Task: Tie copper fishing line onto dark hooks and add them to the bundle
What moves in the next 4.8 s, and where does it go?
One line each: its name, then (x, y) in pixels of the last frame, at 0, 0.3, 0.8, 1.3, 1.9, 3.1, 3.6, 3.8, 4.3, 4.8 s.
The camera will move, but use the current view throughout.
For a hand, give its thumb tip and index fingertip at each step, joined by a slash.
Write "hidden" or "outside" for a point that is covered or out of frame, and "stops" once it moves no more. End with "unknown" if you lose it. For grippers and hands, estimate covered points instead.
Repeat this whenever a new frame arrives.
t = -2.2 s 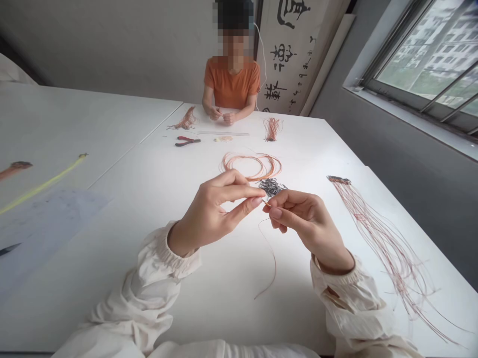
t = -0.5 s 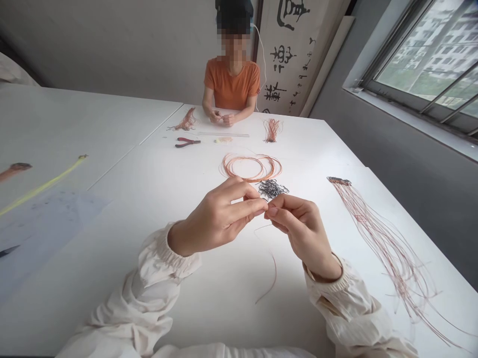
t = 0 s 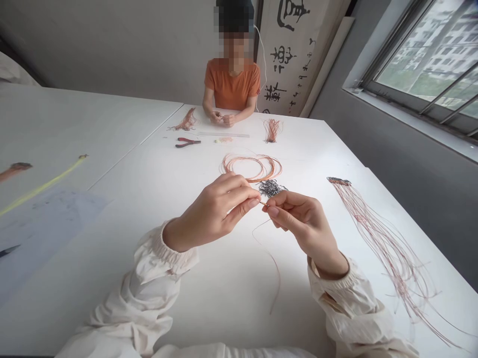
copper line with hook tied on: (267, 251) (267, 252) (264, 253) (264, 253) (264, 252) (400, 328) (370, 233) (364, 214) (354, 184) hidden
left hand: (256, 204)/(261, 206) (256, 207)/(260, 211) (257, 209)/(260, 213) (256, 212)/(260, 216) (251, 207)/(255, 209) (327, 324)/(329, 330) (287, 243)/(289, 246) (281, 231)/(284, 236) (280, 230)/(282, 235) (276, 235)/(279, 239)
right hand: (271, 208)/(270, 215) (269, 214)/(276, 223) (270, 210)/(267, 211) (268, 210)/(270, 219) (274, 213)/(275, 219) unknown

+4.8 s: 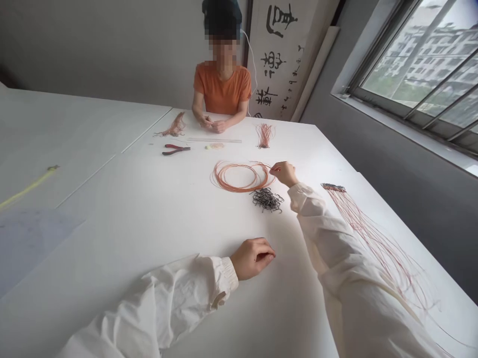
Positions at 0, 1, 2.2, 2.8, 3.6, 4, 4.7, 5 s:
copper line strand: (261, 165) (266, 166) (206, 220) (196, 213) (196, 218) stops
dark fishing hook: hidden hidden hidden hidden (264, 216) (267, 215) (240, 268) (240, 268)
dark fishing hook: hidden hidden hidden hidden (265, 214) (266, 212) (244, 227) (240, 231)
left hand: (275, 257)/(278, 261) (267, 254)/(272, 252) (155, 215)/(157, 206) (254, 233)/(253, 238) (252, 234)/(251, 238) (252, 235)/(251, 239) (249, 231)/(251, 235) (247, 228)/(250, 232)
right hand: (272, 171)/(273, 171) (280, 150)/(277, 153) (277, 220)/(276, 221) (276, 214)/(275, 212) (270, 214)/(268, 214) (271, 216)/(267, 215) (256, 222)/(254, 221) (252, 226)/(250, 226)

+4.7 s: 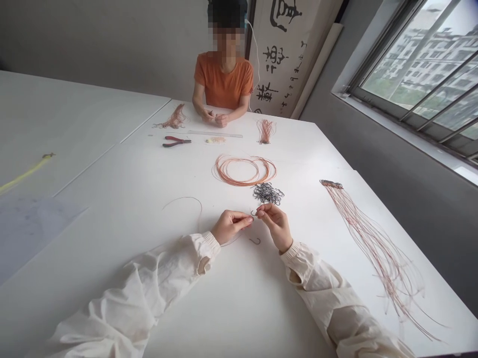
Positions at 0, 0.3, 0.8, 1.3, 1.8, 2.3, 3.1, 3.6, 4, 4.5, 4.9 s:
dark fishing hook: (255, 242) (255, 242) (255, 242) (248, 244) (258, 215) (260, 213) (269, 231) (269, 232) (267, 224) (266, 229) (267, 231)
dark fishing hook: (254, 213) (251, 216) (259, 225) stops
left hand: (254, 220)/(255, 224) (252, 217)/(254, 221) (242, 207)/(243, 211) (246, 211)/(247, 215) (256, 218)/(260, 215) (255, 207)/(255, 213) (261, 233)/(264, 232) (260, 221)/(259, 232) (259, 217)/(258, 227) (260, 219)/(260, 227) (261, 219)/(262, 227)
right hand: (261, 211)/(258, 211) (258, 215)/(254, 215) (253, 244)/(251, 242) (249, 242)/(249, 246) (261, 206)/(259, 203) (260, 203)/(259, 198) (268, 216)/(265, 219) (267, 219)/(262, 216) (267, 215)/(267, 216) (264, 215)/(262, 220) (264, 217)/(262, 221)

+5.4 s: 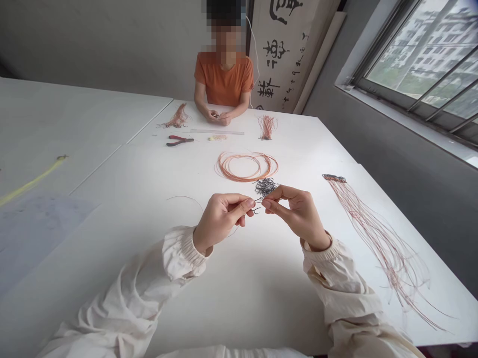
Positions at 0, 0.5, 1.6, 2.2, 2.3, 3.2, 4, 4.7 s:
copper line strand: (200, 205) (186, 198) (246, 254) (259, 209) (263, 206) (260, 219) (258, 224) (258, 228)
dark fishing hook: (258, 200) hidden (251, 196) (253, 204) (253, 206) (255, 222) (254, 227) (256, 228)
left hand: (257, 202)/(258, 210) (287, 245)/(295, 256) (248, 201)/(256, 207) (251, 206)/(257, 212) (251, 209)/(256, 213) (256, 221)/(254, 232) (256, 225)/(255, 237) (255, 232)/(260, 236)

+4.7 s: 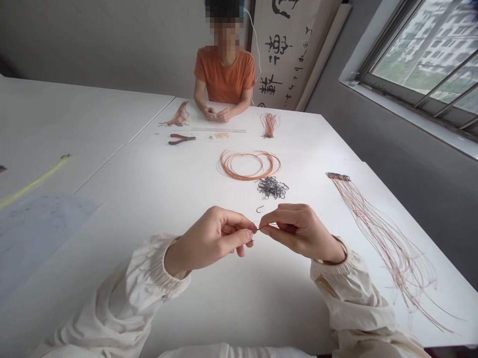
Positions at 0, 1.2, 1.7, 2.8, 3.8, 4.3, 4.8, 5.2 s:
copper line strand: (258, 230) (259, 227) (257, 227) (253, 220) (246, 214) (255, 216) stops
dark fishing hook: (256, 230) (254, 230) (254, 226) (255, 229) (242, 207) (252, 222) stops
left hand: (255, 234)/(261, 238) (256, 231)/(257, 234) (253, 224)/(252, 232) (254, 229)/(255, 241) (239, 211)/(241, 220) (247, 223)/(248, 237) (248, 225)/(249, 240) (247, 223)/(248, 236)
right hand: (266, 230)/(261, 231) (265, 229)/(261, 229) (264, 229)/(260, 229) (264, 229)/(260, 231) (257, 223)/(252, 225) (261, 213)/(261, 217) (259, 214)/(259, 218) (255, 214)/(255, 216)

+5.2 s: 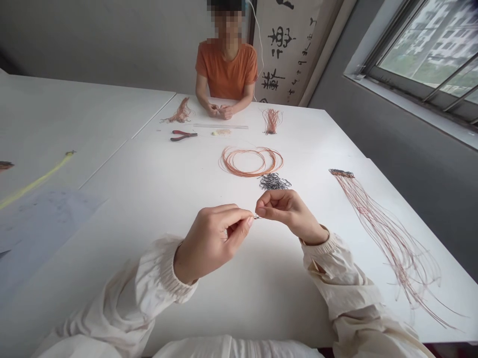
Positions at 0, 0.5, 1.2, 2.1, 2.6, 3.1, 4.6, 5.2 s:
copper line strand: (256, 215) (250, 211) (254, 213) (249, 215) (255, 222) (254, 219) (253, 234) (261, 228)
dark fishing hook: (255, 218) (249, 210) (253, 216) (248, 210) (254, 223) (253, 223) (249, 211) (256, 224)
left hand: (251, 221)/(252, 233) (247, 215)/(251, 223) (251, 219)/(250, 234) (248, 212)/(252, 222) (254, 218)/(260, 227) (255, 220)/(257, 231) (246, 216)/(248, 227) (254, 227)/(249, 244)
right hand: (258, 211)/(259, 213) (253, 212)/(255, 216) (259, 213)/(258, 216) (254, 211)/(256, 214) (260, 221)/(262, 222) (260, 217)/(262, 218) (257, 220)/(256, 223) (258, 218)/(259, 220)

